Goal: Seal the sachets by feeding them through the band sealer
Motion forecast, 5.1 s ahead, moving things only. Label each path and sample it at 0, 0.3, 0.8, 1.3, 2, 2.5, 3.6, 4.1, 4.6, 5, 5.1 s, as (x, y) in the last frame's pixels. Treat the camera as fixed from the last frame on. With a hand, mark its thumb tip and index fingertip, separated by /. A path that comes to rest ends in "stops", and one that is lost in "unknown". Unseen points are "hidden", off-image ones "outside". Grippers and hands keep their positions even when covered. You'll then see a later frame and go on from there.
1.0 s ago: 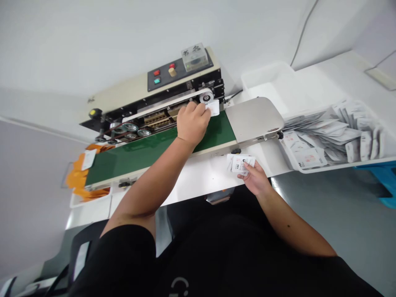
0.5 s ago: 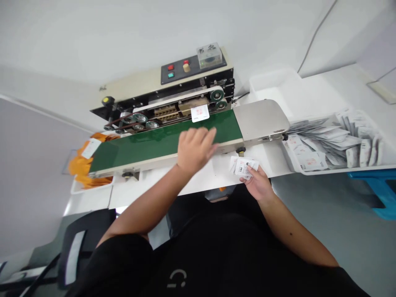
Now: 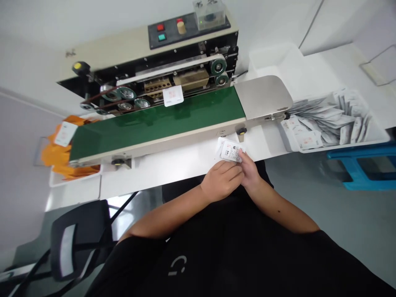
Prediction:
white sachet: hidden hidden hidden (234, 141) (237, 83) (227, 76) (107, 107) stops
white sachet: hidden hidden hidden hidden hidden hidden hidden hidden (239, 132) (240, 87) (238, 84)
white sachet: hidden hidden hidden hidden hidden hidden hidden hidden (236, 149) (243, 149) (245, 148)
small stack of white sachets: (230, 151) (225, 148) (228, 148) (236, 154) (240, 147) (243, 148) (231, 146) (235, 156) hidden hidden hidden
left hand: (241, 178)/(243, 175) (236, 167)/(239, 153) (233, 164)/(240, 160) (234, 156)/(240, 151) (222, 90)/(225, 91) (214, 84)/(216, 89) (239, 162)/(245, 151) (235, 165)/(239, 163) (232, 134)/(237, 133) (228, 91)/(229, 96) (228, 88)/(227, 93)
right hand: (237, 148)/(231, 147) (240, 147)/(230, 149) (242, 146)/(232, 146) (236, 148)/(234, 146) (242, 147)/(243, 145) (245, 147)/(245, 143) (248, 146)/(237, 145) (246, 148)/(236, 146) (243, 149)/(241, 147) (249, 147)/(248, 145) (251, 146)/(249, 145)

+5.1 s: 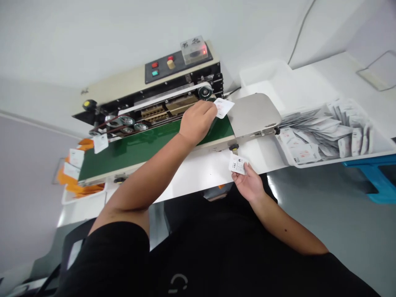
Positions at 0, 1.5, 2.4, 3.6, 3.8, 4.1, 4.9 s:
white sachet: (223, 107) (67, 162) stops
white sachet: (238, 164) (218, 176) (212, 184) (210, 103) (205, 105) (187, 114) (93, 147)
left hand: (213, 112)/(215, 115) (222, 187)/(224, 175) (208, 189)/(213, 189) (203, 110)/(206, 112) (199, 111)/(203, 112) (196, 129)/(192, 120) (197, 186)/(199, 182)
right hand: (243, 162)/(242, 161) (222, 176)/(223, 171) (226, 173)/(221, 170) (252, 171)/(246, 168) (252, 172)/(245, 168) (252, 173)/(246, 169) (315, 131)/(322, 113)

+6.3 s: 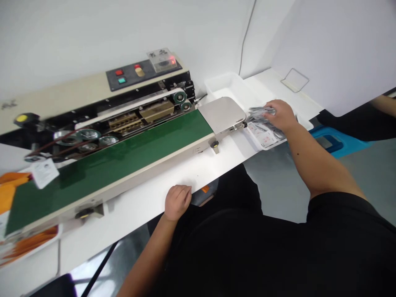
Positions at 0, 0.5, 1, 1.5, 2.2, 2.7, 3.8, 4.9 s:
bunch of white sachets: (262, 112) (284, 102) (228, 147) (221, 156) (228, 154) (233, 153) (236, 155) (219, 167)
white sachet: hidden hidden hidden hidden (211, 146) (203, 113) (112, 142) (112, 142)
left hand: (189, 192)/(192, 188) (190, 190)/(193, 187) (226, 175)/(220, 155) (216, 170)/(218, 161) (207, 153)/(205, 148) (196, 118)/(194, 117) (203, 145)/(196, 138) (214, 165)/(217, 157)
right hand: (262, 115)/(263, 110) (284, 102)/(291, 99) (231, 150)/(233, 141) (226, 151)/(220, 149) (228, 152)/(225, 148) (235, 152)/(233, 148) (238, 152)/(236, 148) (218, 167)/(219, 159)

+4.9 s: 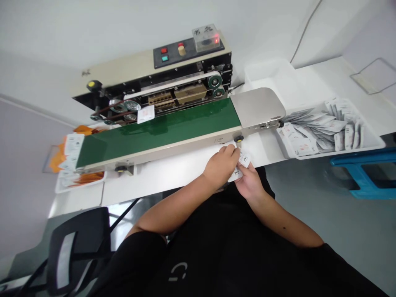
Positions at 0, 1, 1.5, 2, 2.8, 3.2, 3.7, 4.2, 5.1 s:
bunch of white sachets: (238, 162) (251, 155) (251, 157) (244, 157) (248, 154) (259, 152) (261, 151) (249, 155) hidden
white sachet: hidden (236, 89) (217, 92) (151, 108) stops
white sachet: hidden hidden hidden hidden (232, 141) (226, 95) (209, 97) (82, 136) (82, 136)
white sachet: hidden hidden hidden hidden hidden hidden hidden (231, 151) (233, 103)
left hand: (233, 159)/(238, 152) (221, 94)/(220, 98) (213, 106)/(211, 98) (240, 177)/(237, 171) (225, 141)/(232, 138) (222, 96)/(221, 102) (212, 98)/(212, 101) (237, 159)/(235, 152) (222, 108)/(221, 112)
right hand: (237, 162)/(239, 154) (254, 154)/(254, 148) (254, 156)/(254, 149) (243, 156)/(246, 150) (252, 153)/(249, 151) (262, 150)/(259, 148) (264, 149)/(261, 147) (251, 153)/(251, 151) (250, 155)/(249, 154)

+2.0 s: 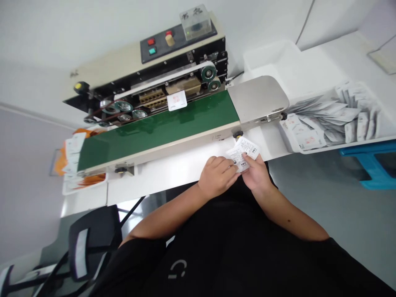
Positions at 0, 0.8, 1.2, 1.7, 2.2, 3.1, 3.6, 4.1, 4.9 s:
bunch of white sachets: (243, 154) (248, 151) (260, 148) (262, 146) (249, 152) hidden hidden hidden hidden
white sachet: hidden (231, 137) (223, 87) (205, 91) (75, 142) stops
white sachet: hidden hidden hidden hidden (229, 149) (228, 97) (222, 84) (201, 91) (159, 109)
white sachet: hidden hidden hidden hidden hidden (249, 156) (256, 152) (256, 155) (238, 155)
left hand: (239, 176)/(236, 169) (220, 139)/(228, 135) (216, 89)/(216, 95) (206, 92)/(207, 96) (236, 157)/(233, 150) (216, 103)/(216, 107) (215, 88)/(212, 95) (205, 106)/(201, 100) (238, 176)/(240, 165)
right hand: (242, 153)/(246, 146) (251, 149)/(249, 147) (263, 146)/(260, 144) (265, 144)/(262, 142) (250, 149)/(251, 147) (249, 151)/(249, 150) (256, 148)/(255, 146) (257, 150)/(256, 148) (238, 159)/(237, 156)

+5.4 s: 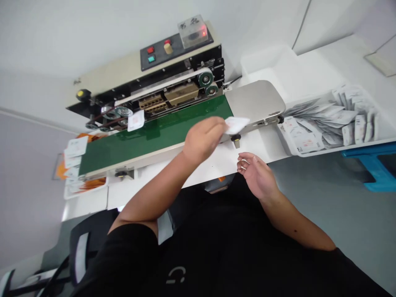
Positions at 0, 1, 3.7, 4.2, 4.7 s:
white sachet: (236, 125) (197, 98) (81, 146) stops
bunch of white sachets: hidden hidden (325, 98) (279, 143) (250, 151)
left hand: (220, 130)/(227, 129) (202, 102)/(199, 98) (205, 169)/(207, 167) (240, 183)/(245, 178) (248, 177)/(255, 156)
right hand: (252, 156)/(242, 156) (268, 157)/(261, 156) (327, 91)/(335, 85) (282, 142)/(290, 132) (257, 147)/(252, 143)

